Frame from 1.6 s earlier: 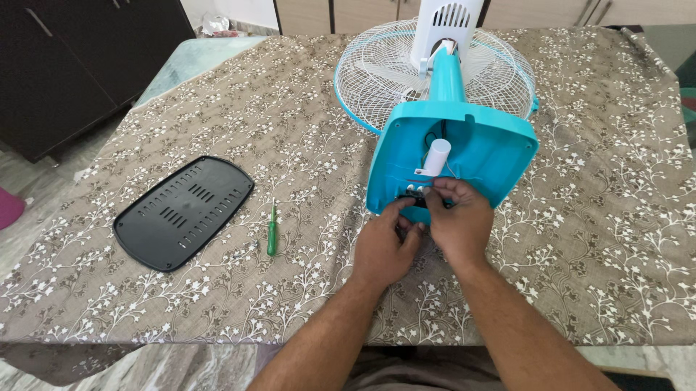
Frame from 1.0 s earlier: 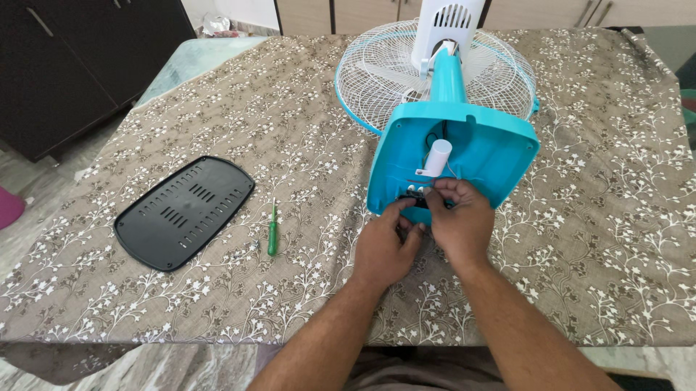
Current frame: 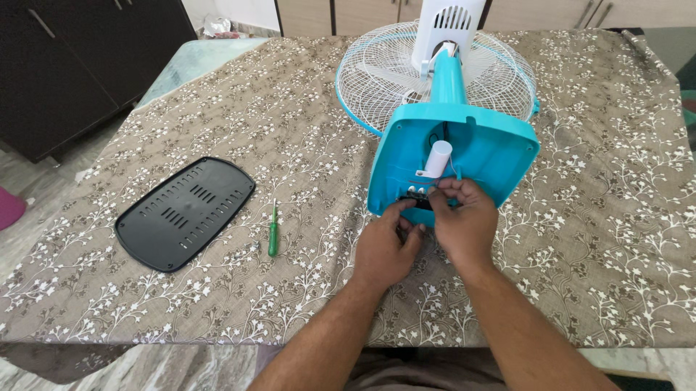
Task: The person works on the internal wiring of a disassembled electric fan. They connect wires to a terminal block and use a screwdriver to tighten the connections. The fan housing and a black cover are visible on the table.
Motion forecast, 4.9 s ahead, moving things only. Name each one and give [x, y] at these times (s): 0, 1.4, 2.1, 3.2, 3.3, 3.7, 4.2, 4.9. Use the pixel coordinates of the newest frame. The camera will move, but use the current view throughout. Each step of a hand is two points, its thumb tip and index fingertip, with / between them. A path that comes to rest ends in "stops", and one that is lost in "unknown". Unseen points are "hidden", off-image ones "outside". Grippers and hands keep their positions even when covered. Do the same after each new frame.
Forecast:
left hand: [421, 230]/[412, 203] [401, 205]/[400, 219] [412, 209]/[410, 208] [394, 202]/[396, 216] [395, 202]/[397, 214] stops
right hand: [432, 189]/[438, 187] [421, 204]/[424, 201] [419, 199]/[416, 195] [439, 186]/[456, 184] [441, 184]/[455, 183] [435, 189]/[438, 187] stops

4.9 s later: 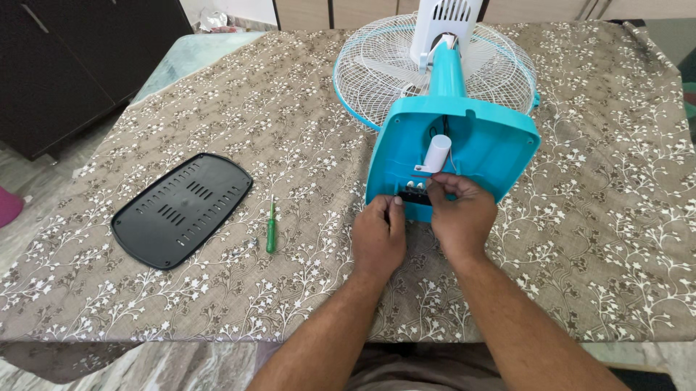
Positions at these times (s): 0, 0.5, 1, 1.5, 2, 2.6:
left hand: [398, 199]/[398, 208] [398, 199]/[397, 208] [398, 200]/[397, 209] [399, 200]/[397, 209] [399, 199]/[398, 207] [419, 214]/[418, 187]

